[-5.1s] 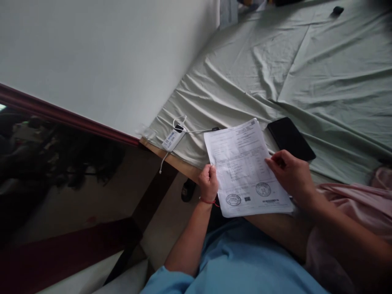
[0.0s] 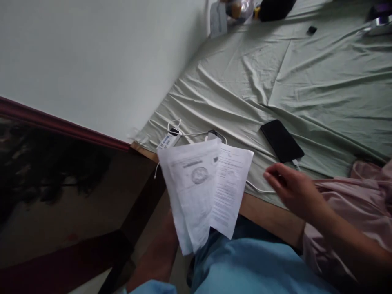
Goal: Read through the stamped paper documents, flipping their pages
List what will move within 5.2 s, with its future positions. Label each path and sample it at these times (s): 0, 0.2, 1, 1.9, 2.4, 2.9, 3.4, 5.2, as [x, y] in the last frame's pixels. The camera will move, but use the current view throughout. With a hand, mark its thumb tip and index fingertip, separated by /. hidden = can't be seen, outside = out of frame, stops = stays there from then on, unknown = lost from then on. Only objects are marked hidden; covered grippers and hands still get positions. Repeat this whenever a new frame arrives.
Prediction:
stapled white documents with stamps: hidden [220, 190] [240, 181] [251, 185] [252, 192] [256, 196] stops
right hand: [262, 175]/[265, 181] [282, 169]/[283, 175] [263, 169]/[258, 172] [273, 164]/[272, 172] [267, 168]/[265, 175] [268, 167]/[264, 170] [268, 167]/[264, 172] [263, 163]/[261, 168]

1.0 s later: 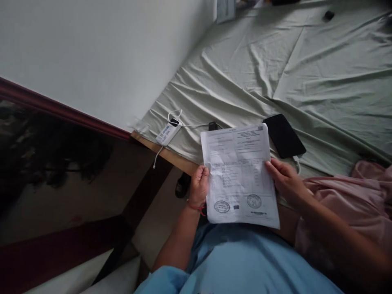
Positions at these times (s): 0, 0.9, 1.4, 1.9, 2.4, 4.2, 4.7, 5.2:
stapled white documents with stamps: [239, 174] [249, 178] [250, 185] [254, 190] [255, 192] [254, 193] [252, 186] [248, 182]
left hand: [209, 168]/[210, 172] [217, 169]/[223, 172] [207, 147]/[213, 145] [216, 153]/[217, 151] [215, 152]/[218, 153] [217, 153]/[210, 155] [215, 152]/[211, 154] [211, 150]/[213, 152]
right hand: [263, 163]/[257, 166] [274, 159]/[272, 167] [267, 163]/[264, 170] [269, 162]/[263, 165] [268, 162]/[264, 167] [264, 157]/[261, 162] unknown

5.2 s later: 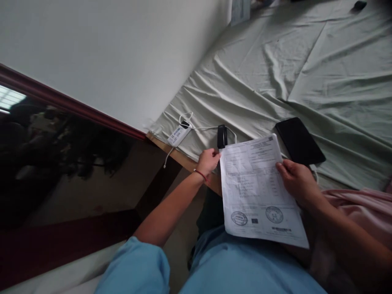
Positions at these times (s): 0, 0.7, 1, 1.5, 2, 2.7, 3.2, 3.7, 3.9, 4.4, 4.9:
stapled white documents with stamps: [257, 189] [260, 191] [259, 191] [254, 188] [248, 174] [246, 168] [244, 170] [244, 169] [244, 169] [243, 169] [246, 163]
left hand: [219, 154]/[221, 156] [214, 154]/[225, 144] [211, 152]/[224, 143] [196, 167]/[211, 168] [214, 166]/[217, 174] [215, 161]/[213, 174] [213, 160]/[214, 171] [214, 160]/[214, 172] [214, 160]/[213, 172] [213, 161]/[214, 171] [216, 161]/[214, 171]
right hand: [276, 165]/[281, 175] [276, 165]/[283, 175] [275, 166]/[281, 176] [275, 165]/[269, 172] [276, 164]/[274, 168] stops

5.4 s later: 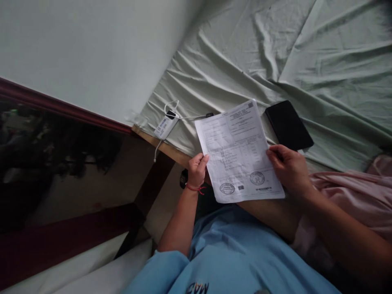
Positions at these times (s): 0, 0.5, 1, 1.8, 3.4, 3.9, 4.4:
stapled white documents with stamps: [237, 153] [238, 155] [241, 156] [239, 152] [236, 164] [227, 171] [239, 165]
left hand: [208, 155]/[204, 166] [212, 153]/[207, 162] [214, 156]/[210, 163] stops
right hand: [268, 152]/[264, 153] [267, 151]/[264, 154] [267, 151]/[265, 151] [266, 150]/[266, 152] [261, 168]/[243, 158] [259, 238]/[227, 212] [249, 179]/[234, 162]

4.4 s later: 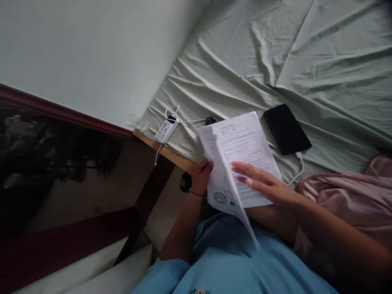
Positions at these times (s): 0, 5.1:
right hand: [248, 182]/[234, 165] [272, 140]/[299, 116]

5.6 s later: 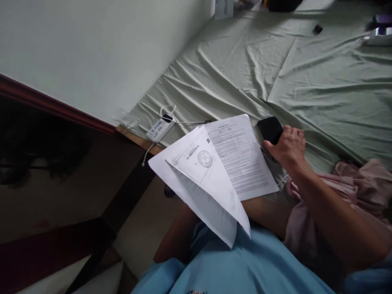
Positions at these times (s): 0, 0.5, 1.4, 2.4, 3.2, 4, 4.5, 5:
stapled white documents with stamps: hidden [236, 167] [236, 164] [236, 164] [236, 164] [232, 160] [222, 169] [228, 162]
right hand: [265, 140]/[282, 129] [281, 139]/[285, 131] [293, 138]/[291, 140] [277, 147]/[273, 145] [277, 147]/[272, 145] [326, 127]/[316, 124] [253, 174]/[249, 154] [256, 161]/[255, 168]

